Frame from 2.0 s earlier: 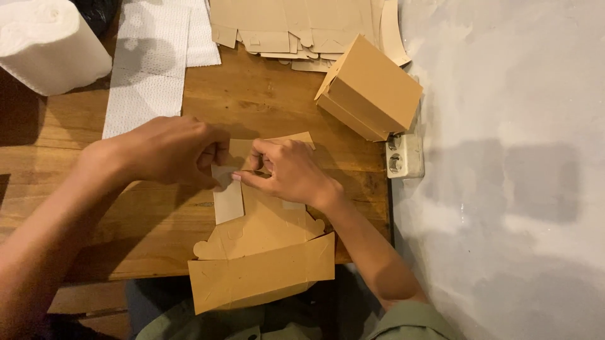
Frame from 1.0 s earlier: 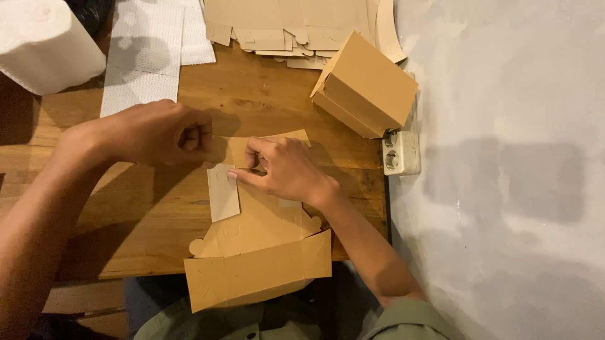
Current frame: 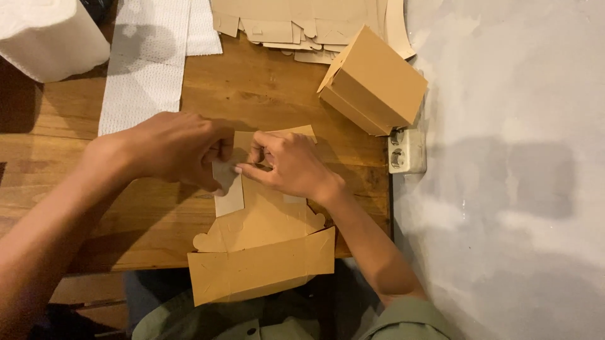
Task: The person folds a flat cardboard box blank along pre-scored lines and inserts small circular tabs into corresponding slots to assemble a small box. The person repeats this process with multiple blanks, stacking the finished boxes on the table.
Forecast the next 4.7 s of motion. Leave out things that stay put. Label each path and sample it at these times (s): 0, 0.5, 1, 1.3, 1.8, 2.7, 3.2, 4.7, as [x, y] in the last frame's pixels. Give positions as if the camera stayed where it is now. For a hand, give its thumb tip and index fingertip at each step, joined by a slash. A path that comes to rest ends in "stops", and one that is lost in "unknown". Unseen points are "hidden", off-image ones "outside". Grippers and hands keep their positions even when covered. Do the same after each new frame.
flat brown cardboard box blank: [265, 218] [266, 218] [264, 218] [262, 220] [246, 146] [254, 111] [273, 102] [244, 135]
left hand: [220, 199]/[220, 158] [214, 189]/[215, 158] [227, 167]/[222, 151] [202, 186]/[219, 168] [220, 108]/[214, 81] [208, 73]/[194, 27] [217, 67]/[213, 45] [260, 153]/[261, 130]
right hand: [237, 168]/[260, 164] [236, 168]/[261, 164] [271, 166]/[270, 166] [287, 153]/[280, 141] [292, 136]/[278, 133] [349, 142]/[329, 107] [340, 87]/[335, 87] [283, 140]/[284, 137]

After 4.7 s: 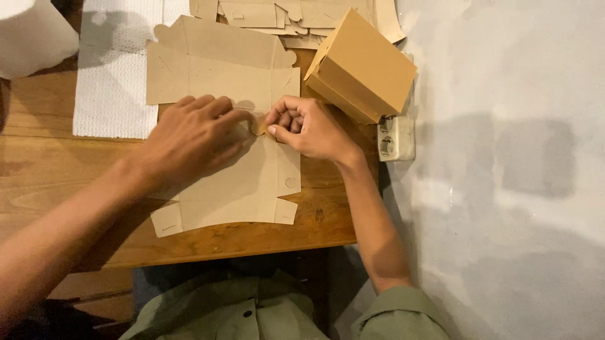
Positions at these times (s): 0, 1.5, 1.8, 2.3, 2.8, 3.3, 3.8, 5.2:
left hand: [245, 146]/[245, 121] [242, 142]/[254, 132] [243, 142]/[253, 131] [243, 142]/[252, 131] [242, 142]/[251, 130] [241, 141]/[252, 129] [242, 143]/[252, 129] [187, 116]/[194, 104]
right hand: [268, 131]/[268, 128] [273, 133]/[270, 110] [273, 134]/[270, 109] [269, 111]/[269, 107] [276, 130]/[268, 111] [276, 130]/[268, 109] [273, 118]/[269, 107] [255, 118]/[245, 110]

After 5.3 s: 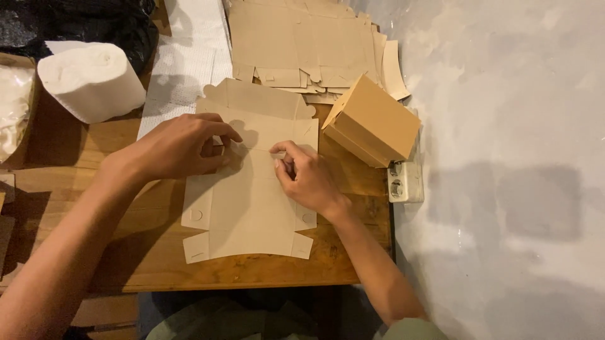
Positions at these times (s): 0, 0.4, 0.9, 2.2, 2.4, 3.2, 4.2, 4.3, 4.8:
flat brown cardboard box blank: [251, 167] [252, 166] [252, 166] [253, 165] [256, 169] [277, 136] [251, 169] [250, 167] [252, 163]
left hand: [221, 162]/[228, 146] [215, 166]/[225, 145] [220, 151]/[225, 139] [217, 157]/[235, 145] [211, 172]/[222, 161] [223, 147]/[196, 148] [273, 196]/[282, 163] [271, 195]/[271, 180] [272, 190]/[279, 169]
right hand: [280, 163]/[273, 156] [279, 161]/[272, 154] [279, 162]/[273, 155] [300, 164]/[275, 155] [307, 171]/[292, 169] [323, 159]/[328, 163] [286, 177]/[290, 175] [284, 174]/[289, 172] [291, 164]/[306, 170]

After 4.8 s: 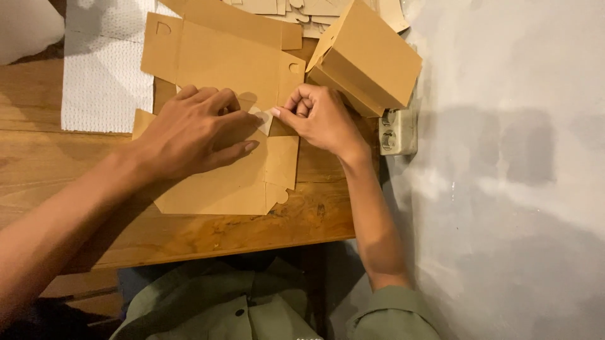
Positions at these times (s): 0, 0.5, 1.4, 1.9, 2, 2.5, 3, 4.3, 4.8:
left hand: [251, 144]/[257, 119] [252, 144]/[252, 122] [253, 144]/[256, 118] [251, 143]/[257, 119] [251, 144]/[256, 119] [241, 132]/[242, 118] [203, 88]/[210, 77] unknown
right hand: [271, 113]/[289, 119] [270, 117]/[286, 121] [273, 107]/[287, 115] [263, 129]/[284, 114] [267, 122]/[282, 115] [269, 121]/[283, 115] [271, 120]/[282, 115] [279, 120]/[283, 113] [269, 123]/[281, 116]

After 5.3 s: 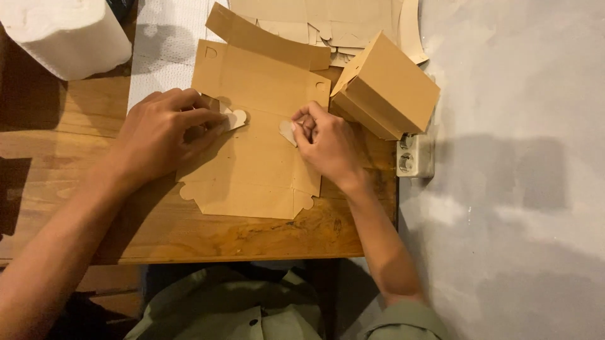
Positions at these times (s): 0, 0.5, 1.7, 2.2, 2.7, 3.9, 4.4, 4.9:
left hand: [224, 129]/[223, 119] [216, 122]/[217, 117] [211, 123]/[216, 112] unknown
right hand: [295, 130]/[294, 126] [265, 129]/[260, 121] [261, 137]/[241, 118] [261, 135]/[244, 118] [264, 134]/[246, 116] [264, 134]/[242, 119] stops

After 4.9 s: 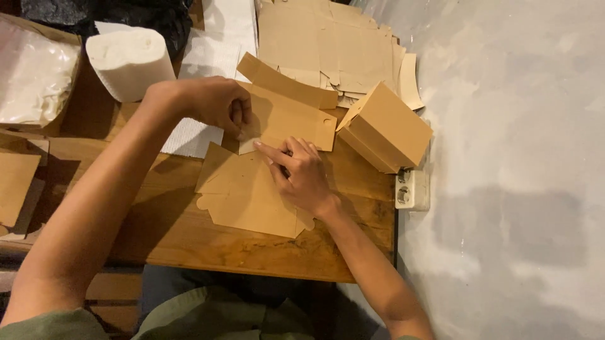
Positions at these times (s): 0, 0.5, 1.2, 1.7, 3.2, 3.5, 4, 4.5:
flat brown cardboard box blank: [269, 151] [270, 152] [269, 151] [269, 152] [272, 153] [271, 159] [285, 144] [272, 202]
left hand: [236, 140]/[243, 125] [235, 153]/[242, 126] [238, 134]/[244, 125] [235, 149]/[243, 127] [241, 155]/[237, 129] [231, 150]/[231, 133] [229, 191]/[223, 216] [218, 214]/[229, 212]
right hand: [272, 162]/[257, 147] [272, 162]/[257, 147] [272, 162]/[256, 146] [273, 162]/[257, 147] [312, 165]/[315, 147] [314, 162]/[314, 139] [365, 143]/[371, 137] [342, 202]/[333, 182]

